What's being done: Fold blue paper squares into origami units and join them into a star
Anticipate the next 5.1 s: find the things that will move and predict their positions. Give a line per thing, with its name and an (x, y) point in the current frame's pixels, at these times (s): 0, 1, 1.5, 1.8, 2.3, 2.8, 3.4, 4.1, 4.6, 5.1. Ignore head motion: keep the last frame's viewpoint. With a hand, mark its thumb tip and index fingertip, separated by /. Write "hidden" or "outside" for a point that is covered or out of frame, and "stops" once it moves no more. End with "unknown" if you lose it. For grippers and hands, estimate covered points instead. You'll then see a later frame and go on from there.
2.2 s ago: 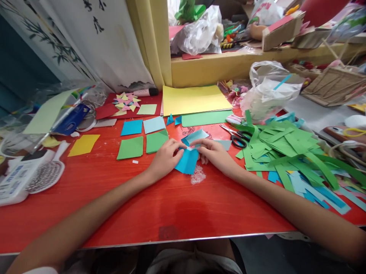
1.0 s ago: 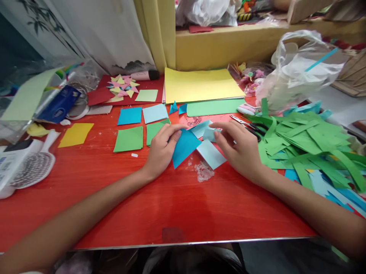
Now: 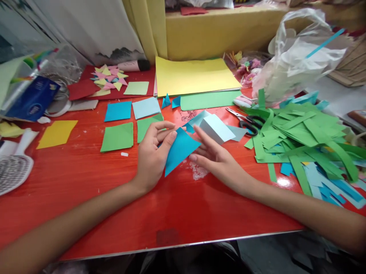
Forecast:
blue origami paper square: (180, 148) (192, 157) (198, 157) (199, 158) (200, 158) (200, 159) (204, 160) (197, 153) (195, 159) (196, 164)
left hand: (178, 133)/(175, 128) (183, 141)/(184, 141) (188, 156)/(193, 155) (188, 157)/(198, 154) (191, 159)/(196, 156) (191, 160)/(196, 157) (195, 162)/(197, 160) (190, 149)/(192, 134) (191, 146)/(182, 157) (190, 139)/(179, 155)
right hand: (189, 158)/(193, 124) (199, 141)/(189, 138) (198, 138)/(198, 144) (198, 138)/(198, 146) (198, 139)/(193, 145) (196, 139)/(194, 146) (195, 147)/(196, 149) (194, 147)/(191, 132) (192, 155)/(186, 137) (191, 158)/(183, 140)

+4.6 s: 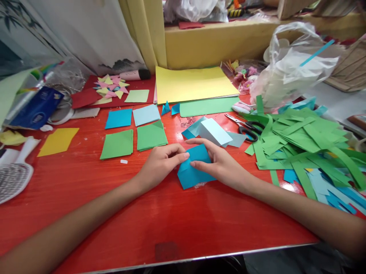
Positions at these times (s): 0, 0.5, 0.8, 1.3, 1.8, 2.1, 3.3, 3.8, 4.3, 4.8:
blue origami paper square: (195, 167) (196, 172) (197, 170) (198, 165) (201, 155) (196, 167) (197, 165) (198, 165) (198, 166) (194, 172)
left hand: (191, 153)/(182, 164) (189, 147)/(179, 163) (192, 152)/(185, 163) (191, 155)/(181, 162) (188, 156)/(181, 163) (190, 153)/(184, 161) (189, 149)/(186, 155) (187, 148)/(186, 156) (188, 147)/(182, 158) (190, 152)/(185, 161)
right hand: (192, 163)/(186, 144) (190, 165)/(183, 147) (191, 164)/(184, 146) (192, 157)/(189, 143) (196, 147)/(199, 143) (192, 160)/(187, 147) (200, 149)/(189, 153) (201, 150)/(190, 153) (203, 147)/(190, 143) (190, 154)/(193, 165)

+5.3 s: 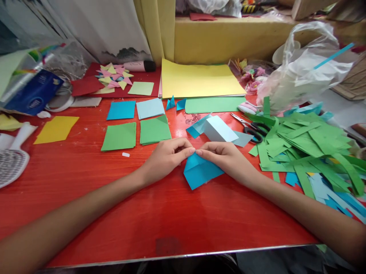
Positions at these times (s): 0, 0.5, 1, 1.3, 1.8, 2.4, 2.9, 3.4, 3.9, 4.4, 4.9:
blue origami paper square: (200, 170) (201, 168) (201, 166) (203, 162) (203, 165) (204, 166) (204, 170) (202, 171) (198, 146) (201, 155) (200, 156)
left hand: (197, 149)/(191, 158) (197, 148)/(190, 158) (196, 144)/(188, 154) (200, 151)/(188, 156) (199, 156)/(185, 160) (201, 157)/(189, 159) (200, 149)/(192, 159) (199, 152)/(192, 160) (185, 134)/(180, 142) (198, 148)/(189, 151) (192, 141)/(187, 153)
right hand: (195, 150)/(199, 162) (196, 148)/(204, 162) (197, 146)/(198, 160) (201, 139)/(201, 155) (200, 144)/(201, 157) (198, 148)/(200, 159) (197, 150)/(204, 163) (199, 149)/(209, 165) (217, 130)/(214, 148) (200, 144)/(207, 152) (207, 146)/(196, 140)

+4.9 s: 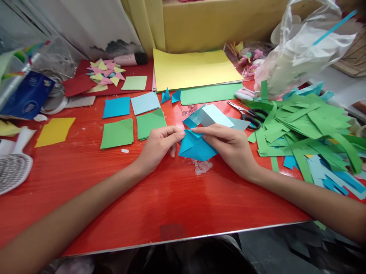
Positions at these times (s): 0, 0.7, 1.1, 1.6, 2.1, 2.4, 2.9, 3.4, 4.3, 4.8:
blue origami paper square: (196, 146) (193, 150) (195, 150) (193, 155) (200, 150) (198, 150) (198, 150) (199, 153) (194, 119) (197, 131)
left hand: (187, 132)/(184, 145) (187, 129)/(182, 142) (190, 132)/(182, 145) (190, 134)/(184, 146) (192, 138)/(186, 145) (191, 137)/(185, 145) (192, 138)/(185, 145) (191, 135)/(186, 143) (180, 124)/(174, 130) (195, 141)/(184, 146)
right hand: (203, 135)/(192, 131) (200, 141)/(188, 141) (207, 122)/(190, 135) (192, 144)/(189, 147) (197, 135)/(191, 138) (195, 133)/(196, 145) (194, 137)/(188, 139) (195, 138)/(188, 140) (202, 125)/(197, 138) (194, 140)/(193, 145)

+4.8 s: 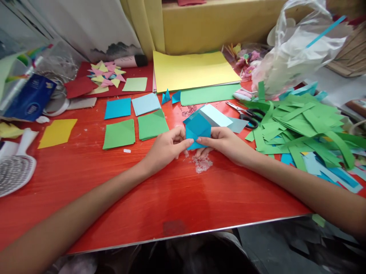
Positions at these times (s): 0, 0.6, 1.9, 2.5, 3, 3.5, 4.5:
blue origami paper square: (197, 130) (194, 138) (198, 141) (199, 142) (200, 144) (203, 149) (201, 151)
left hand: (195, 140)/(184, 145) (190, 134)/(186, 135) (189, 136)/(197, 132) (190, 137)/(200, 133) (191, 141)/(202, 136) (193, 143)/(202, 144) (194, 144)/(193, 135)
right hand: (194, 139)/(194, 144) (198, 132)/(193, 132) (201, 128)/(196, 130) (200, 128)/(196, 133) (201, 129)/(197, 133) (199, 132)/(198, 137) (199, 134)/(197, 139)

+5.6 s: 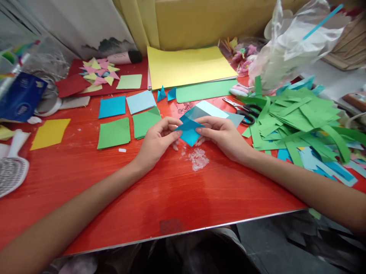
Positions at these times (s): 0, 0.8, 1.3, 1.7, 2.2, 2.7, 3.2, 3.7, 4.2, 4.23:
blue origami paper square: (190, 132) (192, 128) (191, 138) (190, 130) (189, 130) (189, 130) (189, 131) (189, 137) stops
left hand: (184, 133)/(183, 128) (187, 138)/(192, 133) (187, 135)/(179, 135) (184, 132)/(178, 133) (184, 134)/(185, 126) (182, 133)/(187, 132) (181, 135)/(189, 134) (188, 139)/(188, 123) (190, 135)/(183, 138) (190, 135)/(183, 138)
right hand: (196, 129)/(189, 125) (191, 132)/(193, 137) (192, 130)/(193, 136) (192, 131)/(194, 132) (196, 128)/(197, 124) (198, 129)/(194, 128) (197, 129)/(192, 129) (191, 134)/(192, 123) (187, 141)/(191, 145) (187, 141)/(191, 145)

